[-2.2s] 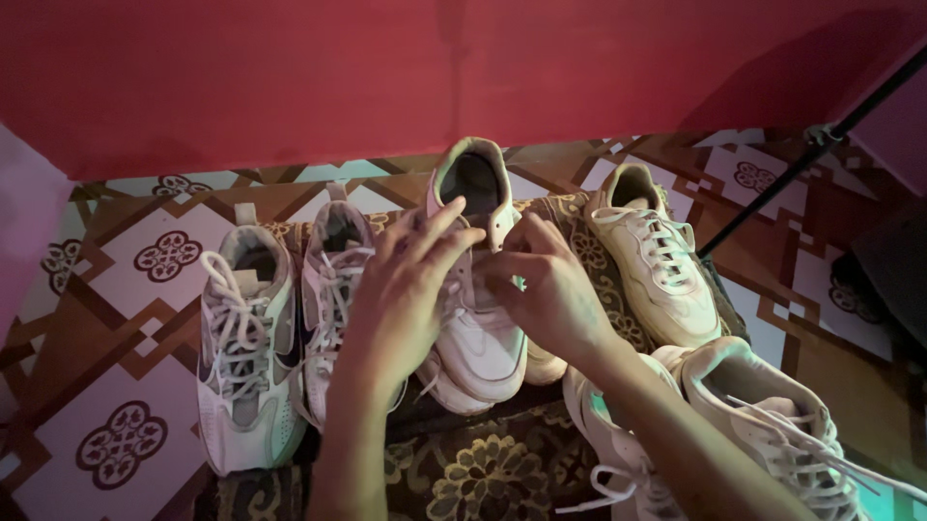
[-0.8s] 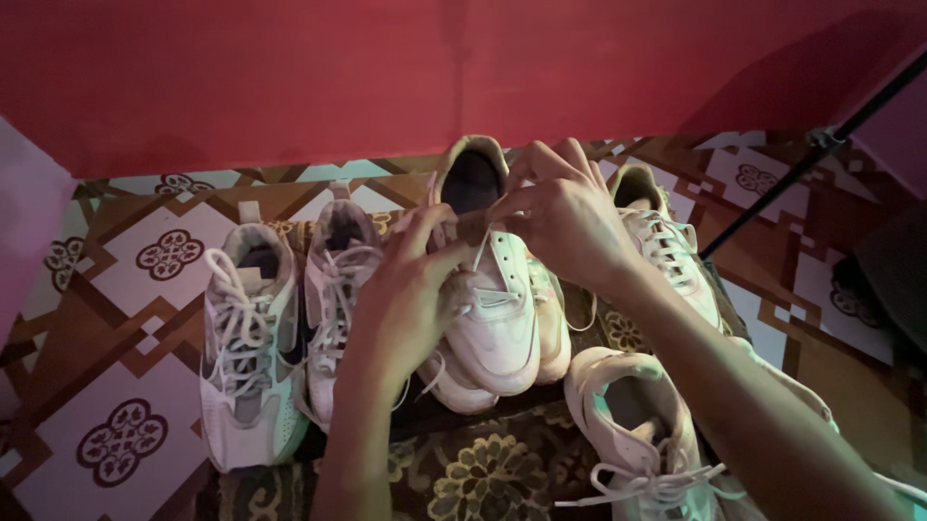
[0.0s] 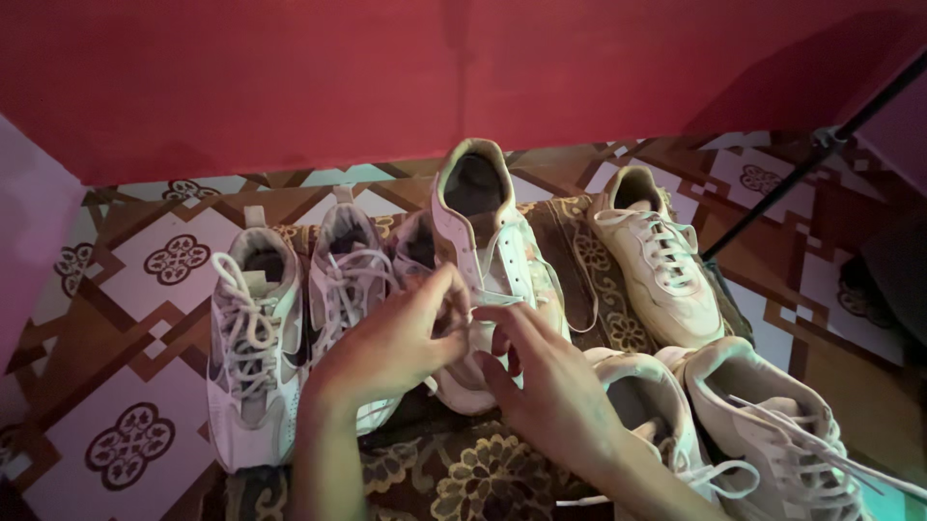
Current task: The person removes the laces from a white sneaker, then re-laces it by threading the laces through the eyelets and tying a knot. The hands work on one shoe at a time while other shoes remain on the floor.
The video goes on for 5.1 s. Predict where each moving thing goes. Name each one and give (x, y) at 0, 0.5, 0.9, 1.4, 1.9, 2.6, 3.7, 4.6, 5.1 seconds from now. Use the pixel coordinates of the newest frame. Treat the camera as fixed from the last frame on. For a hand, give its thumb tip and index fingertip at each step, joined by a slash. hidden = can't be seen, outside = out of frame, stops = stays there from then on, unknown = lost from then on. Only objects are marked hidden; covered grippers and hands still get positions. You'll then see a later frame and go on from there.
white shoelace: (479, 297) (456, 353) (445, 354) (487, 331) (500, 297) (528, 323) (537, 294) (534, 311) (512, 273)
left hand: (463, 343)/(455, 318) (433, 317)/(484, 304) (447, 289)/(461, 292) (456, 332)/(473, 322) (415, 313)/(402, 321) (539, 344)/(532, 312) (502, 284)/(493, 261) (505, 289)/(500, 268) (506, 295)/(500, 273)
right hand: (485, 366)/(480, 310) (469, 393)/(471, 382) (503, 362)/(529, 316) (567, 360)/(541, 343) (665, 282)/(622, 282) (550, 323)/(529, 346) (544, 284)/(542, 266) (536, 284)/(535, 270) (517, 315)/(530, 243)

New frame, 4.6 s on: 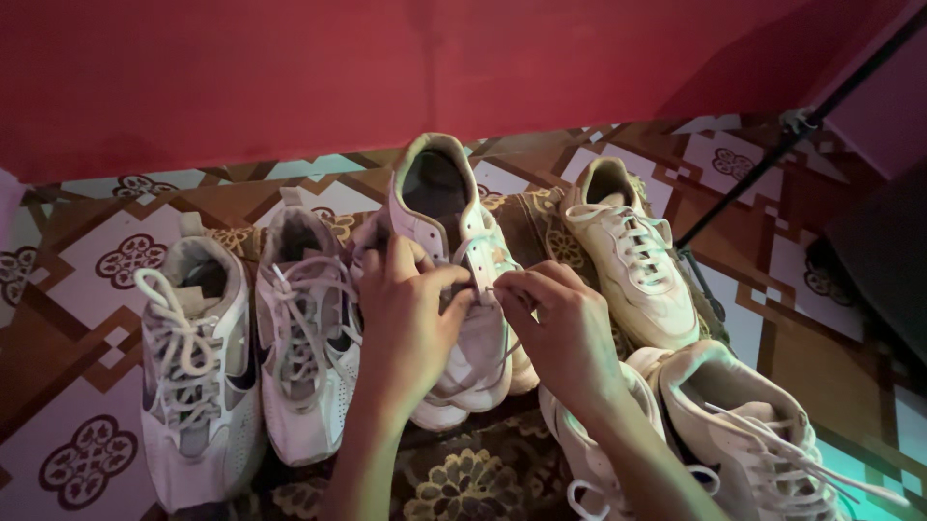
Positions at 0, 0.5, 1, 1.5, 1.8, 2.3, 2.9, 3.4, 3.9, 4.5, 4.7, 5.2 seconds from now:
white shoelace: (501, 326) (478, 286) (448, 292) (390, 275) (363, 290) (446, 307) (463, 308) (412, 274) (413, 279) (462, 312) stops
left hand: (470, 302)/(464, 281) (471, 310)/(464, 286) (428, 295)/(421, 286) (243, 254)/(245, 256) (64, 297)/(69, 294) (435, 272)/(431, 264) (461, 291)/(451, 281) (317, 260)/(300, 257) (331, 267)/(311, 245) (438, 351)/(452, 310) (443, 345)/(448, 308) (445, 342)/(443, 309)
right hand: (502, 297)/(501, 283) (483, 331)/(495, 254) (470, 329)/(492, 254) (471, 331)/(505, 246) (473, 330)/(509, 251) (474, 331)/(512, 247) (478, 329)/(516, 243) (476, 329)/(511, 249) (480, 325)/(502, 292) (492, 313)/(503, 288) (494, 311)/(503, 292) (502, 309)/(493, 302)

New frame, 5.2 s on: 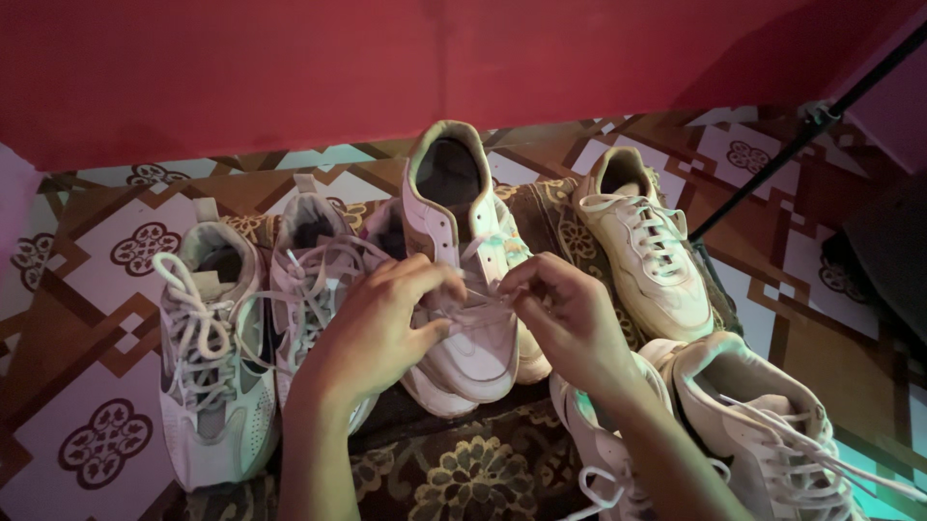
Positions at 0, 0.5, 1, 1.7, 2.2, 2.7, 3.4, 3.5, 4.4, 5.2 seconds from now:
white shoelace: (478, 300) (480, 298) (471, 293) (477, 312) (478, 320) (449, 292) (429, 286) (429, 287) (461, 285) (464, 292)
left hand: (455, 331)/(453, 298) (462, 328)/(446, 300) (443, 317)/(445, 299) (465, 289)/(456, 265) (474, 295)/(463, 283) (427, 293)/(415, 287) (386, 282)/(372, 271) (392, 265)/(379, 256) (438, 287)/(425, 278) (458, 299)/(449, 278)
right hand: (512, 298)/(504, 291) (518, 292)/(504, 287) (519, 296)/(512, 265) (492, 320)/(502, 267) (483, 325)/(517, 267) (486, 322)/(505, 278) (472, 324)/(501, 274) (485, 300)/(502, 270) (506, 243)/(511, 234) (497, 309)/(492, 280)

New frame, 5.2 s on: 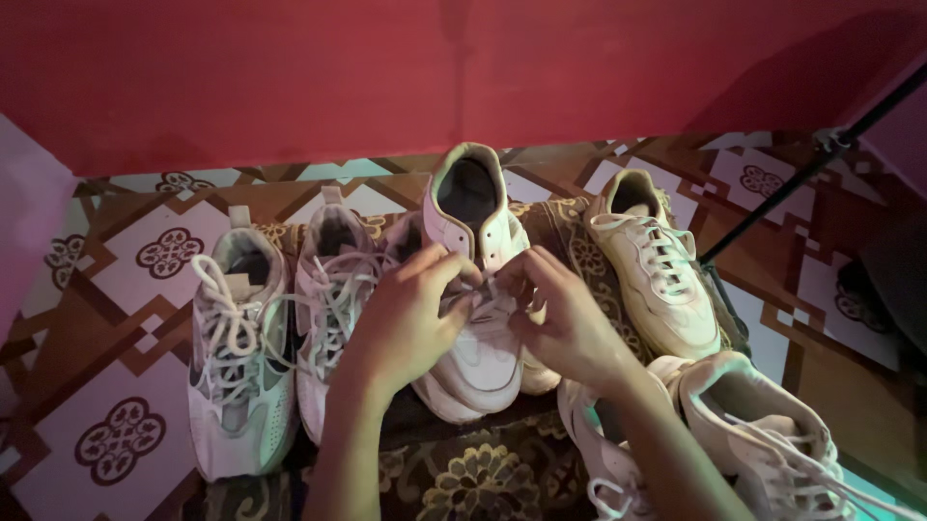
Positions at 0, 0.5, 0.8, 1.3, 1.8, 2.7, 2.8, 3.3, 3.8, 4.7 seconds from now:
white sneaker with tan trim: (471, 275) (471, 276) (472, 275) (463, 286) (458, 288) (460, 292) (459, 292) (460, 284) stops
white shoelace: (484, 300) (477, 295) (475, 299) (463, 301) (463, 301) (463, 301) (463, 301) (463, 301) (458, 292) (526, 306)
left hand: (478, 306)/(470, 285) (443, 286)/(459, 266) (430, 284)/(450, 264) (449, 220)/(454, 217) (484, 216)/(475, 227) (478, 249)/(478, 224) (470, 241)/(479, 212) (451, 189)/(443, 189) (454, 308)/(441, 277) (498, 284)/(474, 274)
right hand: (516, 318)/(512, 289) (497, 333)/(499, 269) (499, 335)/(501, 273) (507, 322)/(503, 268) (474, 358)/(499, 257) (479, 358)/(505, 261) (478, 360)/(506, 260) (478, 355)/(507, 260) (486, 331)/(511, 228) (607, 315)/(580, 347)

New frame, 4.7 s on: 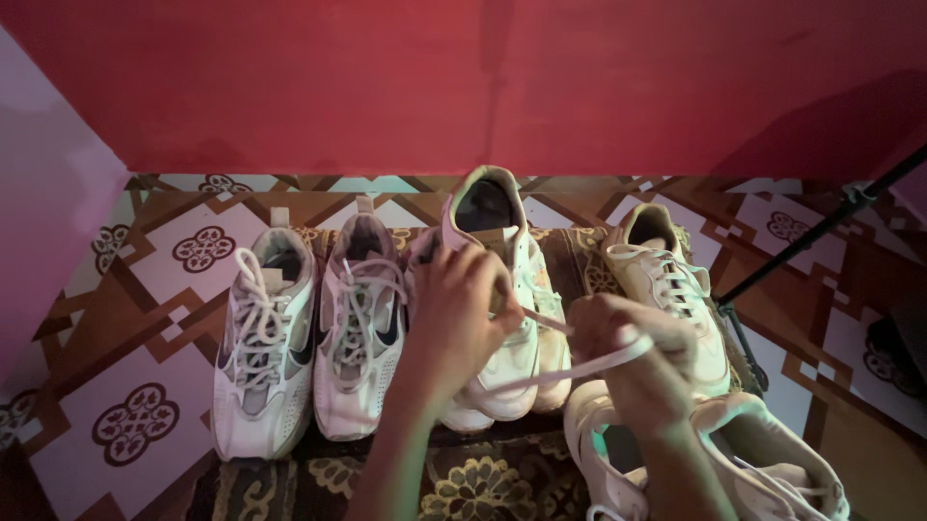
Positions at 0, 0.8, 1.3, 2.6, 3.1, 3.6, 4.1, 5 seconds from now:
white shoelace: (547, 323) (556, 312) (496, 305) (582, 324) (497, 312) (497, 285) (541, 322) (531, 328)
left hand: (521, 301)/(500, 289) (504, 305)/(491, 290) (340, 261)/(294, 230) (548, 385)/(533, 392) (492, 322)/(479, 344) (439, 281)/(429, 307) (531, 314)/(518, 325) (487, 336)/(532, 294)
right hand: (626, 335)/(598, 365) (682, 312)/(643, 346) (666, 310)/(633, 345) (625, 278)/(623, 316) (556, 333)/(559, 269) (580, 290)/(573, 282) (530, 321)/(532, 289) (565, 289)/(565, 283)

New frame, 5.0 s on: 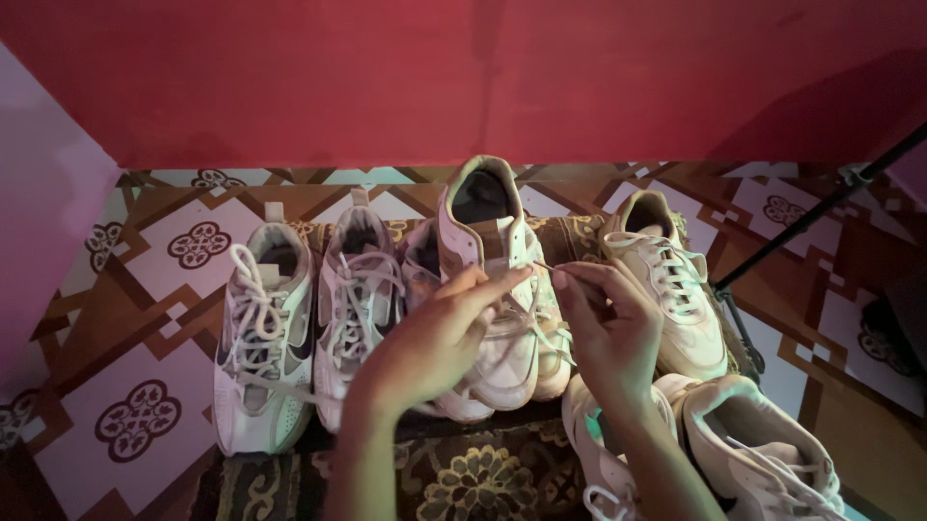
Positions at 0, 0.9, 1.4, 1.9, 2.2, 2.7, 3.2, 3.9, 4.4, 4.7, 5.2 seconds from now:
white sneaker with tan trim: (490, 275) (485, 286) (478, 277) (468, 275) (467, 278) (468, 275) (462, 269) (458, 264) (459, 266) (460, 264) (458, 275)
white shoelace: (527, 318) (499, 310) (474, 327) (486, 306) (494, 309) (477, 325) (476, 339) (465, 346) (477, 320) (471, 341) (494, 313)
left hand: (483, 327)/(528, 284) (471, 255)/(469, 208) (473, 255)/(477, 224) (446, 268)/(476, 210) (467, 254)/(471, 216) (445, 265)/(473, 222) (446, 260)/(471, 214) (444, 251)/(456, 230) (440, 260)/(452, 232) (447, 263)/(454, 233) (441, 256)/(452, 234)
right hand: (561, 278)/(561, 272) (541, 294)/(540, 284) (480, 305)/(482, 288) (512, 297)/(509, 284) (539, 293)/(523, 285) (486, 319)/(485, 297) (481, 318)/(480, 295) (468, 319)/(460, 299) (461, 312)/(465, 291) (466, 310)/(467, 280) (514, 286)/(491, 257)

